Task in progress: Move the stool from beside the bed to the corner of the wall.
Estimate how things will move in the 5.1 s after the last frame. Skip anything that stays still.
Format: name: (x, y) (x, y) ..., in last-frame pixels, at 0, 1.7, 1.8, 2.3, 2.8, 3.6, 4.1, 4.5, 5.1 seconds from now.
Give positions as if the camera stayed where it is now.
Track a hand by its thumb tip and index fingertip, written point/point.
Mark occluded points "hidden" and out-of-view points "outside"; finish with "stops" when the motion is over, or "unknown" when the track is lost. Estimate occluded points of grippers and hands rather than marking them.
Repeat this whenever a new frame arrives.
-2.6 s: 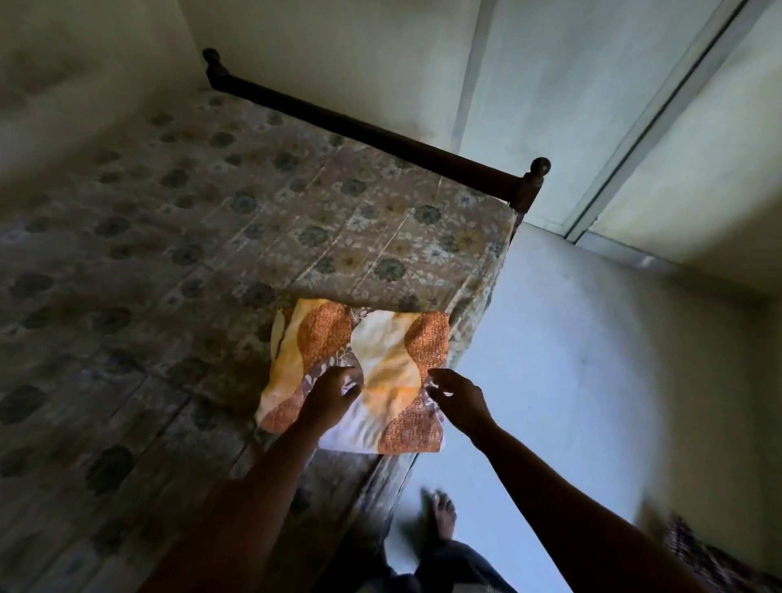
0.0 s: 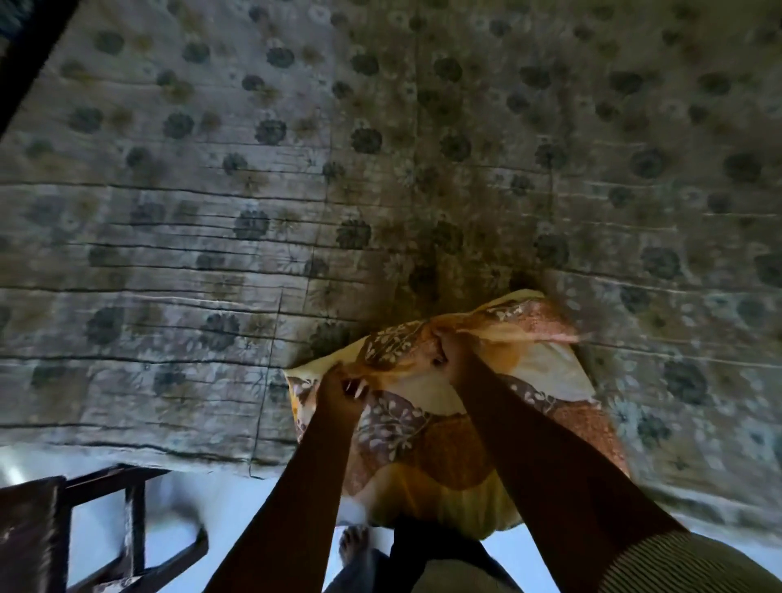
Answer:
orange and brown patterned bedsheet: (434, 422) hidden outside outside outside outside outside outside outside

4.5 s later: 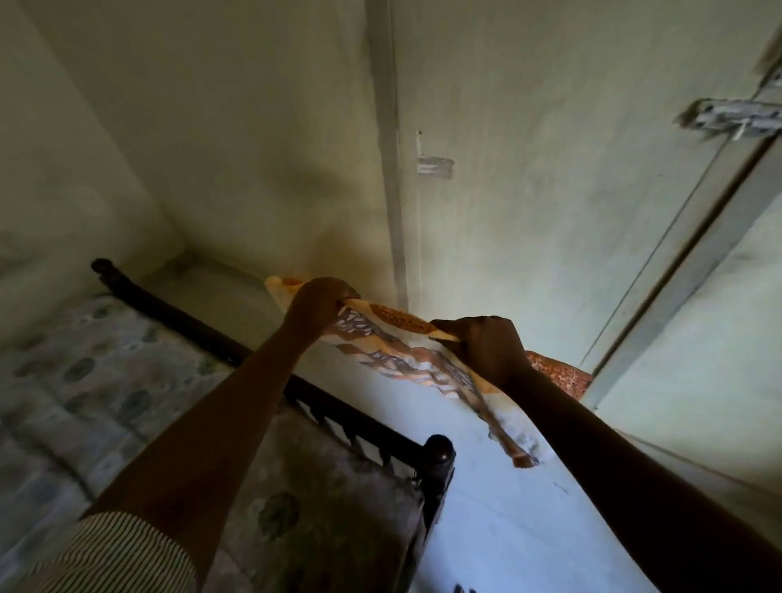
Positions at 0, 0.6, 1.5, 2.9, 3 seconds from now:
orange and brown patterned bedsheet: (409, 355) (262, 546) (322, 538) outside outside
left hand: (344, 315)/(343, 311) (130, 581)/(153, 566) (307, 517)/(321, 475) outside outside
right hand: (432, 350)/(425, 335) outside (386, 488)/(406, 460) outside outside

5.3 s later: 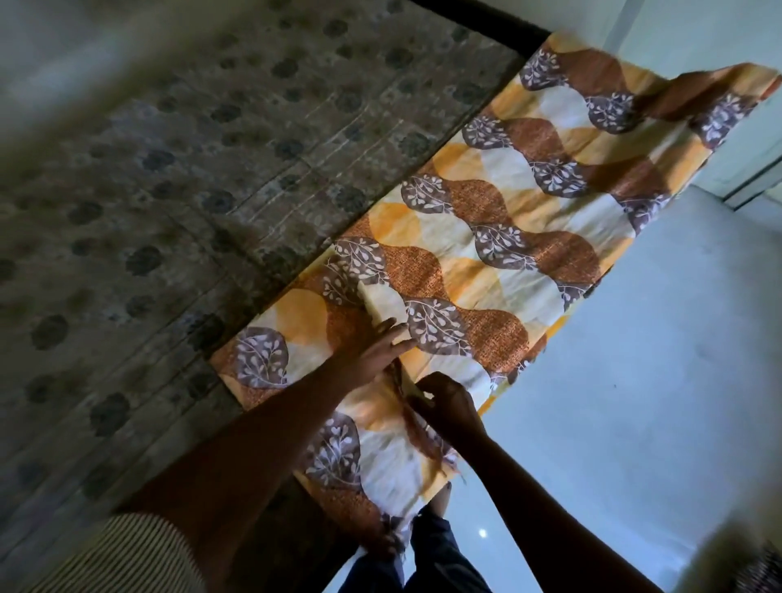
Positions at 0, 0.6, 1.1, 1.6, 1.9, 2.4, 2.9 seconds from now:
orange and brown patterned bedsheet: (489, 251) (447, 287) (289, 400) (289, 400) (289, 400) (289, 400) hidden
right hand: (411, 396)/(414, 391) (218, 547)/(235, 536) outside outside outside outside outside

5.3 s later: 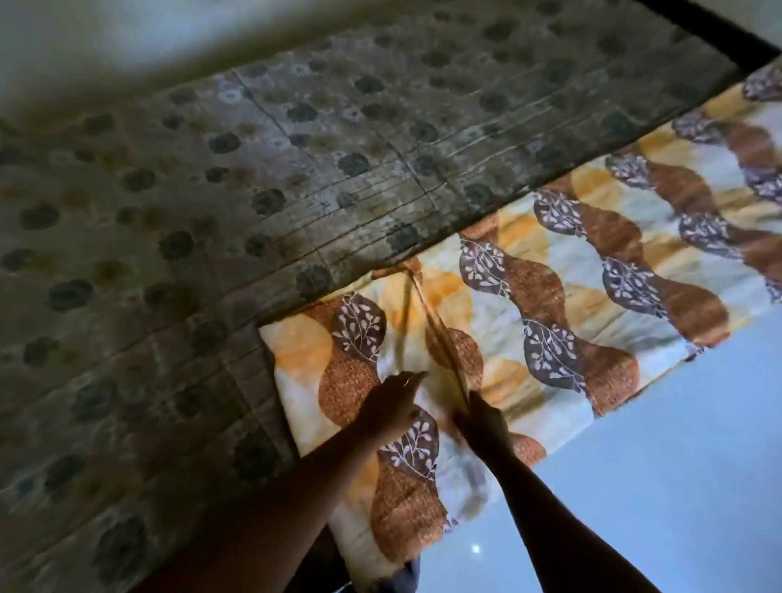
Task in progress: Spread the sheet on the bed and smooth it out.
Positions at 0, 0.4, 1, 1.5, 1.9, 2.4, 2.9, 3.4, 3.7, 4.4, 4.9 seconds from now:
orange and brown patterned bedsheet: (538, 306) (576, 297) (563, 342) (510, 398) (492, 430) (422, 462) (338, 463) (344, 444) (319, 458) (314, 466) (289, 472)
left hand: (417, 403)/(435, 372) (422, 397)/(431, 380) (108, 570)/outside outside outside outside outside outside outside outside outside
right hand: (452, 414)/(466, 403) (446, 464)/(450, 456) outside outside outside outside outside outside outside outside outside

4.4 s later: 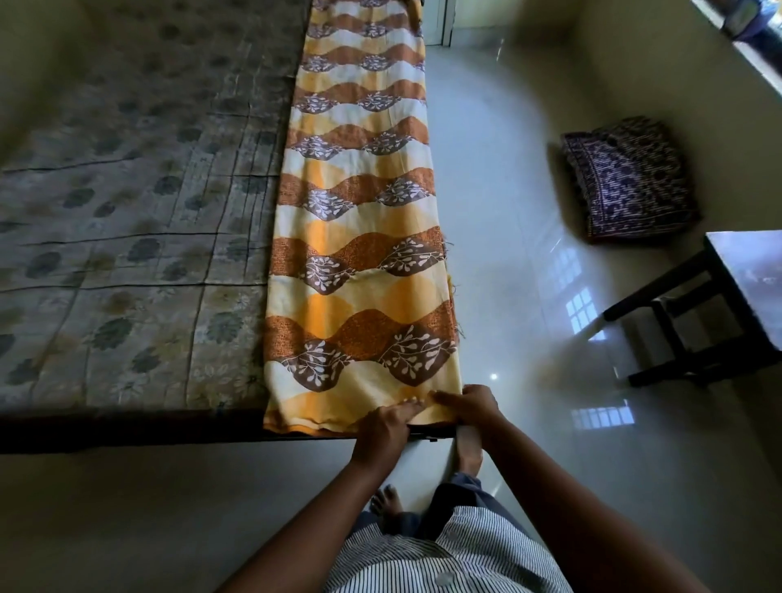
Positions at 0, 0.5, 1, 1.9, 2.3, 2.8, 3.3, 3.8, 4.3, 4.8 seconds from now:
orange and brown patterned bedsheet: (360, 220) (354, 211) (353, 213) (354, 212) (365, 217) (357, 211) (353, 187) (346, 174) (322, 212) (283, 240)
left hand: (401, 416)/(423, 396) (413, 373)/(411, 366) (378, 387)/(392, 383) (367, 382)/(375, 375) (352, 393)/(364, 392) (406, 389)/(414, 388) (410, 303)/(436, 305) (323, 279)/(339, 278) (138, 276)/(167, 268) (47, 300)/(82, 289)
right hand: (432, 394)/(445, 403) (403, 404)/(395, 378) (411, 387)/(406, 373) (443, 383)/(434, 384) (492, 409)/(486, 414) (407, 346)/(411, 359) (422, 335)/(418, 335) (328, 332)/(334, 336) (143, 344)/(152, 351) (17, 372)/(20, 392)

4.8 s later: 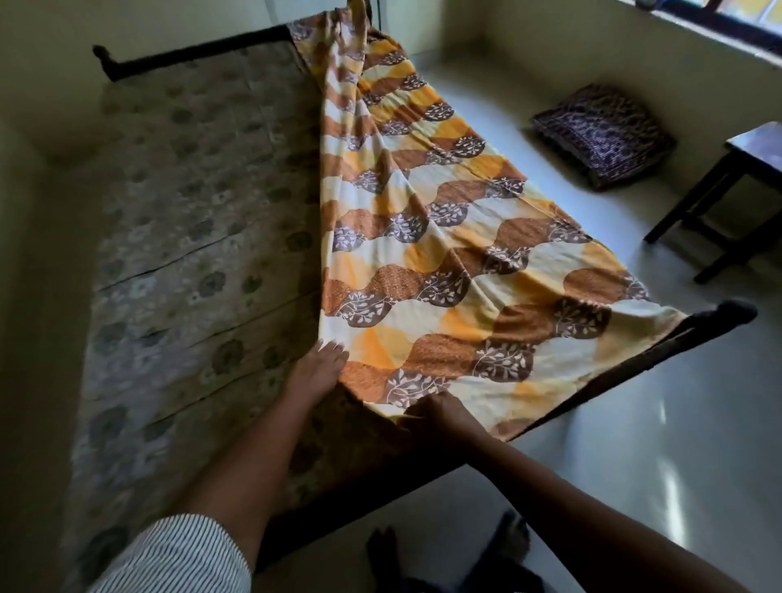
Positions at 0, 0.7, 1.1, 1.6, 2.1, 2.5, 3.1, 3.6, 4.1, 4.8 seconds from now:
orange and brown patterned bedsheet: (440, 251) (427, 249) (427, 249) (427, 249) (443, 272) (477, 266) (496, 260) (491, 246) (509, 236) (489, 242)
left hand: (330, 362)/(345, 342) (429, 377)/(433, 368) (582, 344)/(577, 335) (614, 296)/(602, 291) (600, 298)/(591, 297) (664, 296)/(655, 296) (715, 287)/(694, 297) (714, 288)/(710, 291) (711, 289)/(725, 302) (712, 300)/(693, 305)
right hand: (397, 420)/(417, 435) (514, 377)/(509, 371) (687, 315)/(674, 311) (681, 269)/(675, 273) (629, 279)/(622, 280) (689, 301)/(696, 304) (751, 300)/(740, 301) (726, 273)/(727, 284) (750, 283)/(758, 294) (704, 271)/(681, 279)

